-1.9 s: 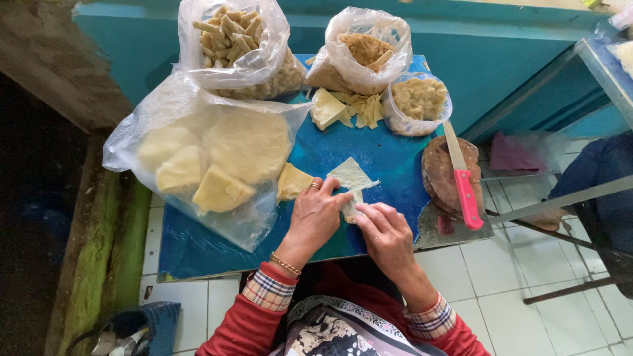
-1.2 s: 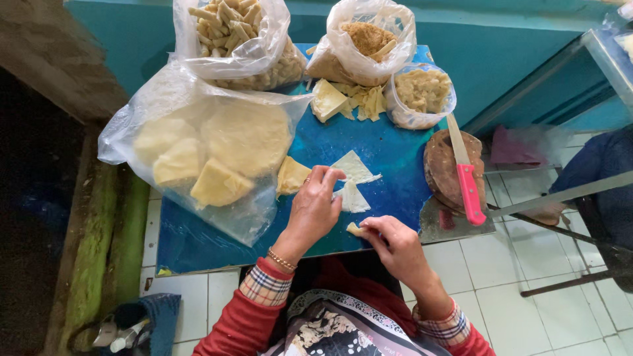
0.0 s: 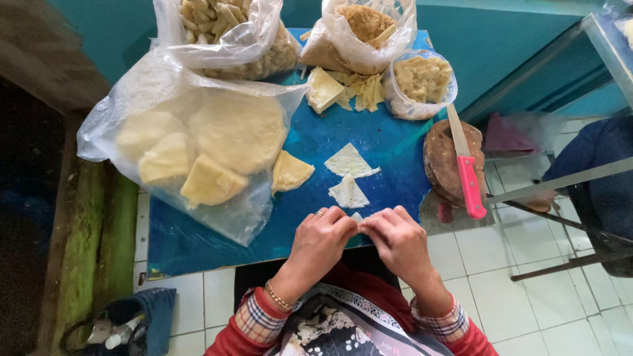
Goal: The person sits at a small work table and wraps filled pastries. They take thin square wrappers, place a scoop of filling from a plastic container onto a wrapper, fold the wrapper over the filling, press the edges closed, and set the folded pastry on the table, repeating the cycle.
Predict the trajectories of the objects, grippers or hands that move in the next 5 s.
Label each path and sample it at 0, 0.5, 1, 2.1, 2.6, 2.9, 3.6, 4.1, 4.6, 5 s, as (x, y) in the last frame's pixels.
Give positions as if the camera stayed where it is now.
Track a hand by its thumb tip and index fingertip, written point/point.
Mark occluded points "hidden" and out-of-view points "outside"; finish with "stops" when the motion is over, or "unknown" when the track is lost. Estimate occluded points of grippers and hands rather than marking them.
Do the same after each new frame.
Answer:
small plastic spoon: (382, 38) (382, 38) (382, 38) (389, 41) (396, 48) (373, 146) (394, 41) (376, 138) (359, 197) (374, 171)
left hand: (356, 231)/(350, 232) (349, 222)/(352, 219) (351, 214)/(348, 213) (340, 220)/(331, 222) (331, 211)/(328, 211) (328, 210)/(326, 205) (332, 219)/(329, 217) (323, 207)/(323, 199) (332, 220)/(342, 203) (332, 220)/(338, 206)
right hand: (366, 229)/(366, 224) (364, 222)/(366, 215) (360, 224)/(363, 210) (386, 41)/(389, 40) (411, 49)/(406, 56) (391, 134)/(387, 136) (402, 33)/(404, 35) (392, 137)/(390, 137) (370, 196)/(369, 190) (389, 165)/(386, 165)

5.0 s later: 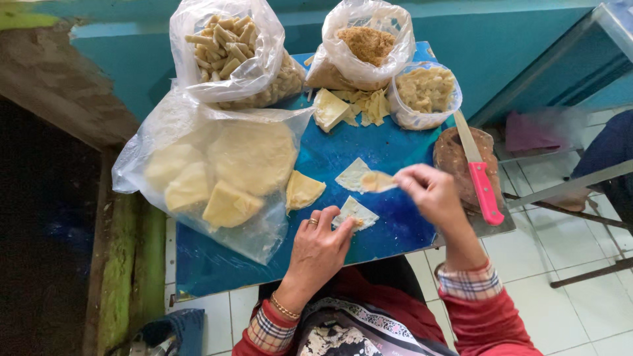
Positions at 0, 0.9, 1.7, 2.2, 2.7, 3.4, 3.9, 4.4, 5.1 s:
small plastic spoon: (386, 182) (380, 48) stops
left hand: (347, 233)/(352, 219) (341, 221)/(334, 220) (347, 220)/(340, 215) (352, 231)/(352, 221) (352, 229)/(352, 226) (354, 227)/(351, 221) (350, 212)/(345, 210) (352, 220)/(348, 222) (351, 219)/(348, 219)
right hand: (401, 175)/(398, 175) (377, 219)/(382, 213) (368, 222)/(369, 210) (371, 223)/(377, 207) (365, 225)/(364, 211) (359, 217)/(360, 212) (357, 215)/(358, 212) (359, 227)/(361, 219) (359, 221)/(359, 215)

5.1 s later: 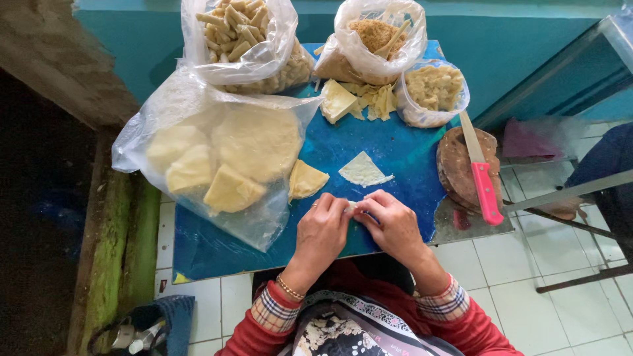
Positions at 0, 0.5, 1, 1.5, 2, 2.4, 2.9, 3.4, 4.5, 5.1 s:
thin pastry wrapper: (351, 208) (346, 199) (270, 6) hidden hidden hidden hidden hidden hidden hidden
small plastic spoon: (393, 42) (393, 42) (393, 42) (399, 45) (404, 47) (393, 110) (371, 169) (397, 118) (391, 41) (391, 41)
left hand: (351, 213)/(347, 213) (337, 203)/(340, 191) (341, 212)/(347, 201) (350, 220)/(354, 205) (354, 214)/(358, 194) (359, 208)/(356, 182) (345, 200)/(354, 178) (340, 196)/(345, 178) (339, 167)/(337, 157) (341, 169)/(334, 160)
right hand: (358, 216)/(359, 210) (353, 220)/(352, 198) (289, 7)/outside (400, 47)/(403, 40) (418, 43)/(425, 44) (410, 108)/(412, 108) (388, 175)/(382, 163) (418, 116)/(418, 116) (375, 173)/(386, 165) (367, 174)/(371, 167)

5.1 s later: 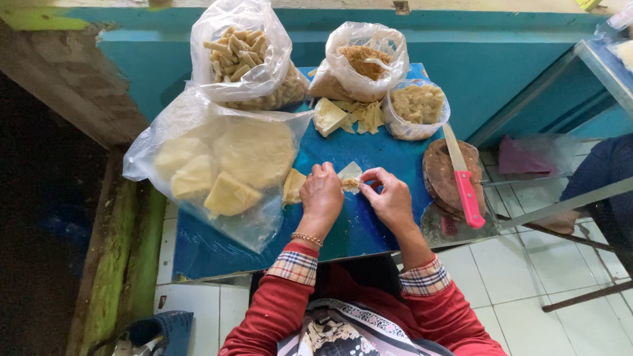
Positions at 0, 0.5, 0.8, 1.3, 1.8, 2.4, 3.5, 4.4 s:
thin pastry wrapper: (350, 179) (350, 177) (351, 174) (350, 171) (352, 170) (353, 170) (354, 167) (356, 148)
left hand: (336, 181)/(329, 173) (337, 176)/(332, 177) (343, 179)/(339, 175) (341, 181)/(340, 182) (350, 175)/(342, 172) (350, 175)/(346, 172) (351, 167)/(348, 167) (325, 180)/(331, 167)
right hand: (359, 185)/(364, 179) (357, 189)/(354, 180) (350, 192)/(351, 183) (351, 180)/(354, 177) (354, 182)/(355, 176) (354, 179)/(356, 176) (354, 177)/(357, 171) (354, 149)/(357, 138)

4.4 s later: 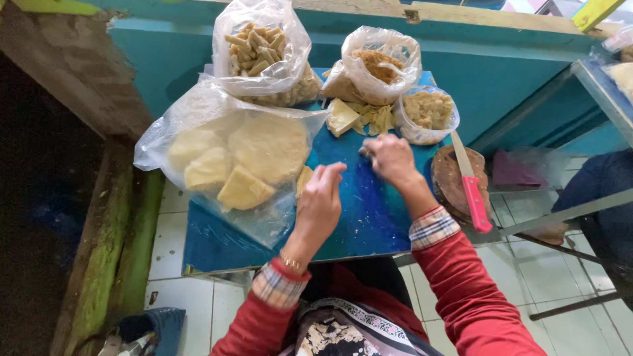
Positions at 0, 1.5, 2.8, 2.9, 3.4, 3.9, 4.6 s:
thin pastry wrapper: hidden (310, 181) (358, 197) (355, 199) (357, 203) (364, 195) (364, 195)
left hand: (334, 179)/(340, 167) (314, 225)/(313, 197) (321, 186)/(317, 187) (332, 190)/(328, 192) (349, 215)/(344, 214) (344, 218)/(347, 211) (350, 216)/(348, 204)
right hand: (361, 152)/(363, 140) (320, 170)/(318, 172) (355, 200)/(355, 183) (341, 216)/(344, 183) (370, 214)/(369, 213) (378, 192)/(375, 181) (422, 143)/(419, 129)

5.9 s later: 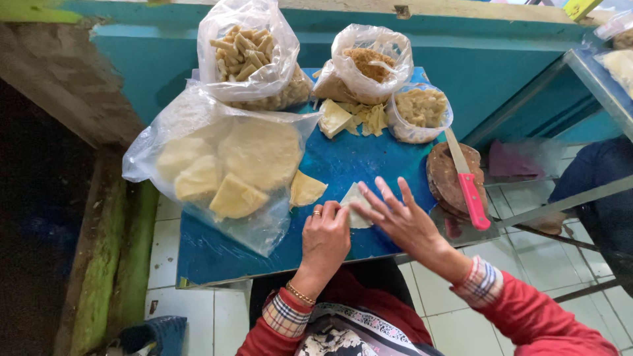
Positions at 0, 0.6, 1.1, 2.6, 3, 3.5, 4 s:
small plastic spoon: (381, 66) (381, 66) (388, 69) (398, 70) (398, 122) (370, 212) (374, 207)
left hand: (343, 220)/(343, 217) (343, 218)/(343, 217) (343, 221)/(344, 210) (339, 238)/(338, 223) (365, 252)/(366, 228) (346, 233)/(356, 212) (347, 237)/(354, 218)
right hand: (380, 215)/(354, 197) (404, 145)/(413, 117) (399, 75)/(399, 71) (410, 70)/(407, 74) (417, 128)/(410, 132) (380, 210)/(379, 208) (385, 205)/(384, 202)

